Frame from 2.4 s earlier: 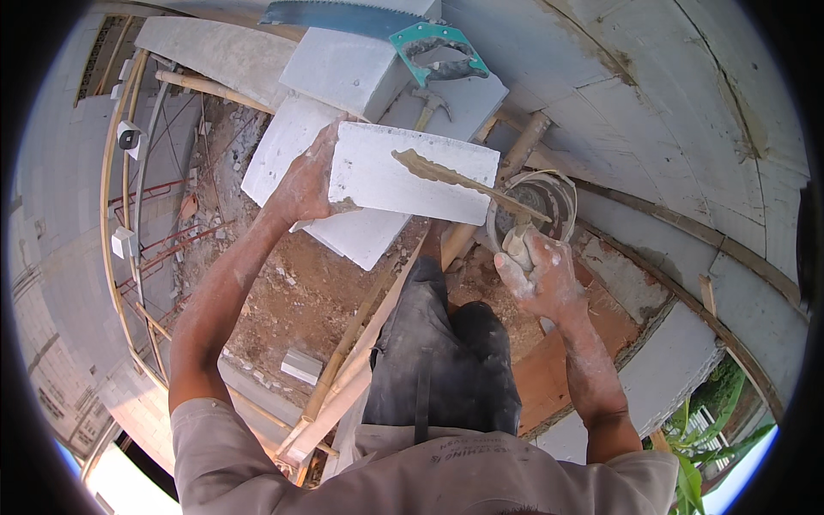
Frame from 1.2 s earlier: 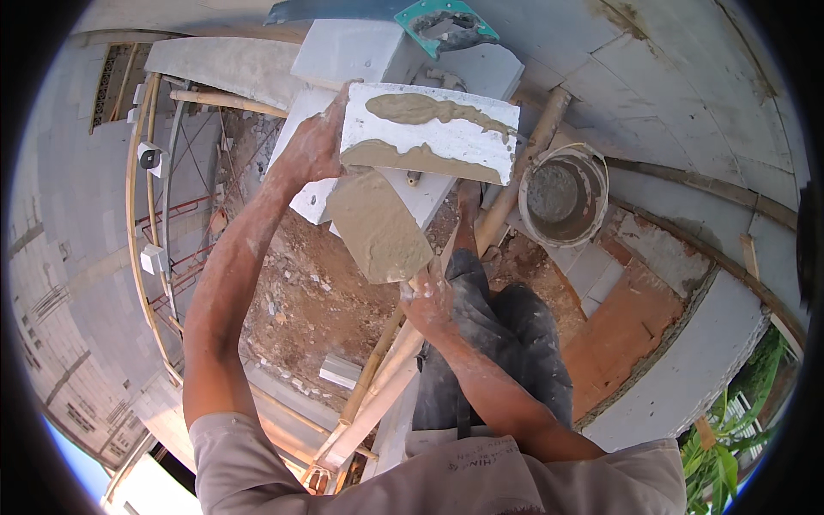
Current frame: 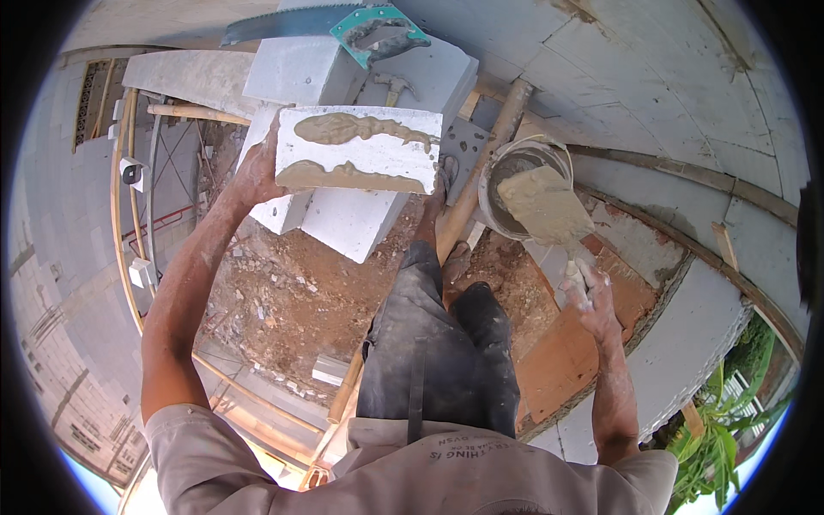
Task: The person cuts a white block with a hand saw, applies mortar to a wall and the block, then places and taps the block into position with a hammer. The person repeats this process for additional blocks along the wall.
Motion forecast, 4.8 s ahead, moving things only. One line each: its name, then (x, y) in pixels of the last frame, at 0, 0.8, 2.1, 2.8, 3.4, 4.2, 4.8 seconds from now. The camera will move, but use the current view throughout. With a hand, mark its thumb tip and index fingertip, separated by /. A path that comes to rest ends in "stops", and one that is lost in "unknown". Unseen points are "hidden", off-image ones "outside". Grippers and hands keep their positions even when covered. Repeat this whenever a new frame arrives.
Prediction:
white block with mortared edge: (359, 149) (376, 141) (365, 179) (367, 173) (585, 250) hidden (711, 471)
mortar trowel with wooden handle: (554, 216) (468, 152) (546, 197) stops
left hand: (307, 184)/(283, 107) (319, 180)/(295, 107) (316, 192)/(310, 121) (319, 190)/(310, 121) (472, 215)/(465, 147) unknown
right hand: (564, 278)/(566, 272) (458, 195)/(463, 168) (427, 207)/(436, 155) (416, 198)/(426, 144) (645, 413)/(685, 259) unknown

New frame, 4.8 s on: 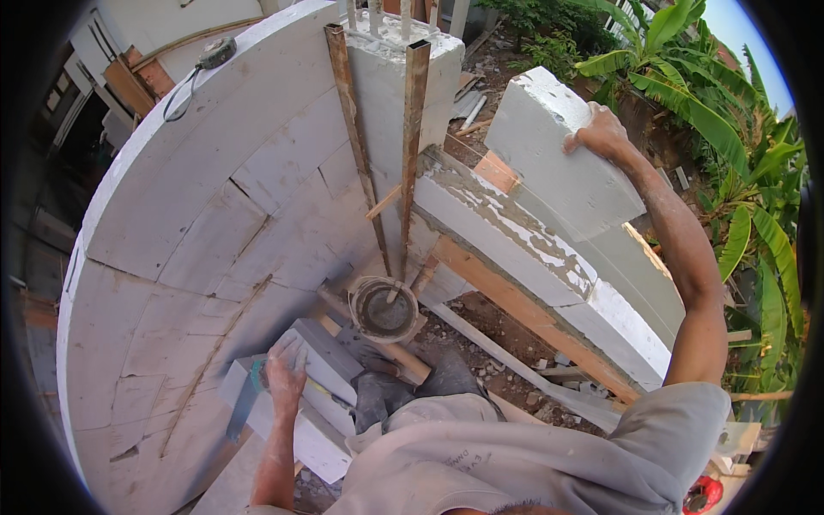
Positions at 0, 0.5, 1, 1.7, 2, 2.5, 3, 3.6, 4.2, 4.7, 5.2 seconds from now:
white block with mortared edge: (558, 157) (531, 172) (500, 165) (485, 162) (483, 164) (479, 169) (473, 173) (479, 180) (488, 170) stops
left hand: (306, 354)/(301, 344) (446, 99)/(444, 102) (451, 67)/(452, 64) (445, 65)/(454, 59) (448, 65)/(455, 59) (457, 64)/(455, 66) (467, 83)/(463, 83) (455, 117)/(461, 104) (378, 464)/(373, 466) (340, 402)/(331, 412) (332, 411)/(331, 414)
right hand: (570, 145)/(588, 116) (541, 172)/(557, 137) (503, 158)/(516, 125) (482, 159)/(499, 125) (476, 160)/(497, 126) (466, 162)/(490, 128) (461, 163)/(491, 117) (458, 159)/(492, 118) (486, 138)/(512, 105) (516, 128)/(539, 112) (516, 148)/(537, 124)

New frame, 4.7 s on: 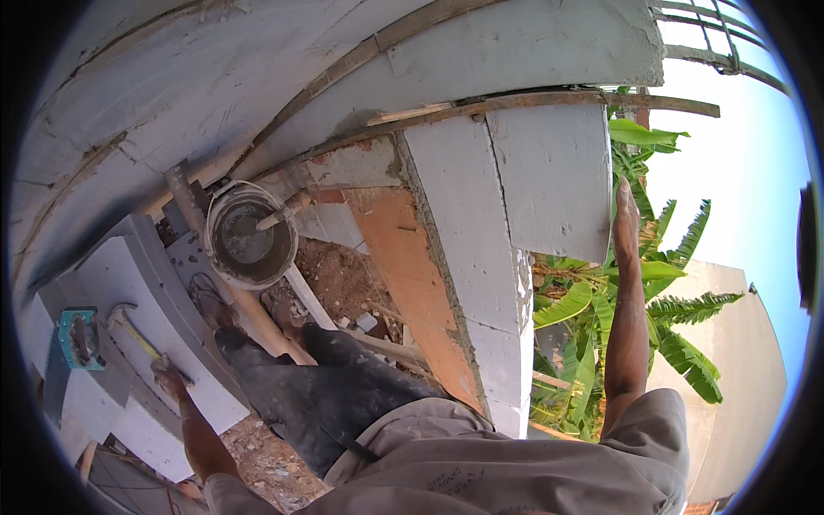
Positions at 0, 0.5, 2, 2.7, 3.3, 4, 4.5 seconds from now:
claw hammer with yellow handle: (146, 345) (126, 315) (527, 322) (497, 294) (473, 258) (546, 333) hidden
left hand: (163, 356)/(150, 366) (155, 372)/(153, 376) (563, 186)/(589, 204) (577, 183)/(593, 198) (575, 185)/(592, 199) (574, 163)/(602, 182) (566, 151)/(593, 174)
right hand: (617, 185)/(619, 179) (605, 200)/(615, 188) (534, 321)/(526, 314) (530, 298)/(521, 291) (521, 273)/(509, 276) (598, 340)/(578, 339) (617, 264)/(600, 254)

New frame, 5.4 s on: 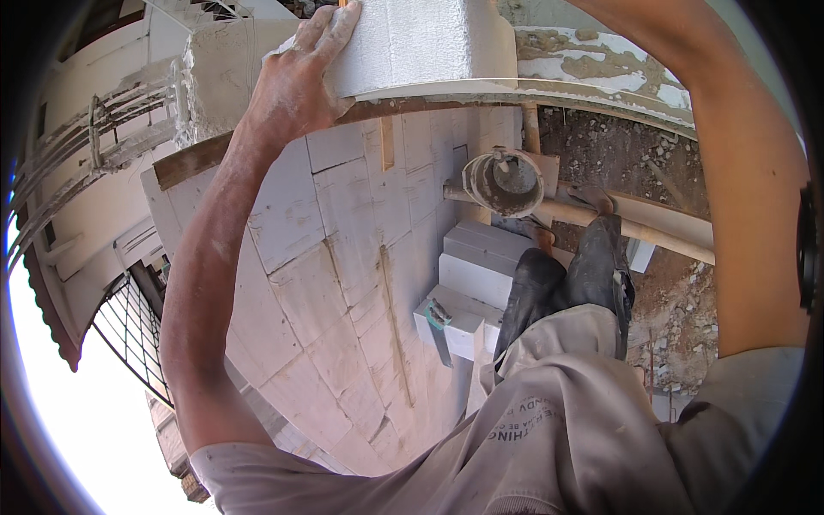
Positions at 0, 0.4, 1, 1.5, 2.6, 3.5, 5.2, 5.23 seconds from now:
claw hammer with yellow handle: hidden hidden hidden (576, 152) (569, 133) (501, 77) (595, 141) (599, 138)
left hand: (339, 94)/(353, 9) (342, 91)/(358, 8) (383, 100)/(354, 19) (390, 86)/(359, 7) (382, 86)/(362, 7) (374, 83)/(348, 17) (389, 91)/(346, 25) (391, 90)/(347, 24)
right hand: outside outside (724, 27)/outside (586, 162)/(592, 141) (582, 150)/(587, 126) (524, 112)/(540, 55) (577, 129)/(565, 150) (582, 127)/(569, 148)

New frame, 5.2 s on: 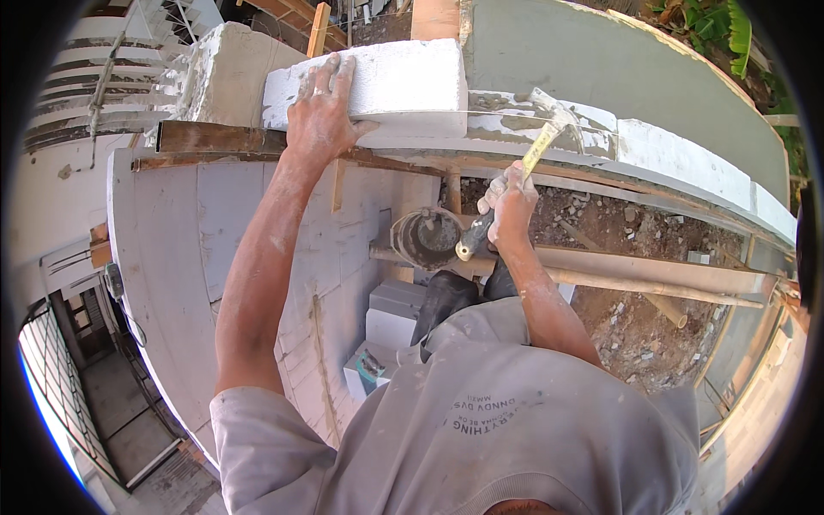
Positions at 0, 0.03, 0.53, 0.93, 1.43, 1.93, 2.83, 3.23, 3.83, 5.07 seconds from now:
claw hammer with yellow handle: (525, 167) (528, 165) (555, 212) outside (371, 38) (418, 54) (430, 72) (374, 47) (466, 87) (355, 39)
left hand: (363, 123)/(348, 59) (365, 122)/(349, 58) (380, 119)/(354, 64) (439, 329)/(422, 323) (449, 335)/(445, 331) (420, 326)/(409, 320) (325, 108)/(327, 126) (320, 78)/(327, 96) (318, 79)/(320, 98) (503, 391)/(503, 392)
right hand: (511, 159)/(502, 176) (515, 158)/(504, 174) (549, 234)/(549, 230) (367, 51)/(353, 0) (354, 63)/(356, 54) (400, 75)/(420, 72) (403, 92)/(428, 79) (357, 76)/(384, 63) (447, 99)/(472, 95) (342, 47)/(340, 21)

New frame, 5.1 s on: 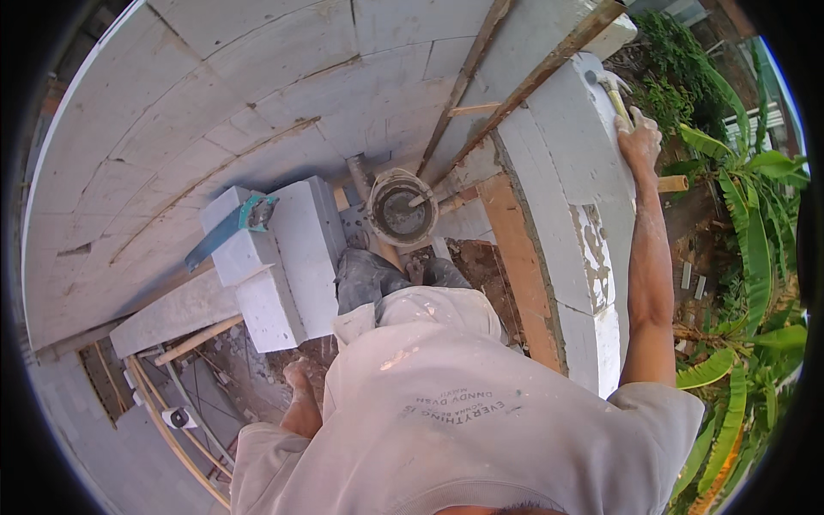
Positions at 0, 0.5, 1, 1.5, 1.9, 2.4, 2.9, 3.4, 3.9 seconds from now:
mortar trowel with wooden handle: (416, 202) (416, 202) (416, 202) (416, 202) (416, 202) (412, 223) (401, 222) (399, 209) (424, 223)
claw hammer with yellow handle: (626, 122) (637, 157) (637, 157) (637, 157) hidden hidden hidden hidden hidden
left hand: (302, 366)/(299, 367) (328, 339)/(316, 331) (334, 316)/(330, 308) (343, 316)/(339, 311) (364, 274)/(358, 275) (379, 211)/(373, 211) (381, 212)/(378, 216) (387, 208)/(381, 214) (399, 226)/(397, 221)
right hand: (622, 116)/(633, 110) (507, 302)/(509, 300) (482, 282)/(476, 276) (483, 289)/(480, 287) (423, 224)/(423, 222) (410, 235)/(413, 237) (402, 244)/(406, 233) (394, 213)/(399, 213) (442, 232)/(438, 221)

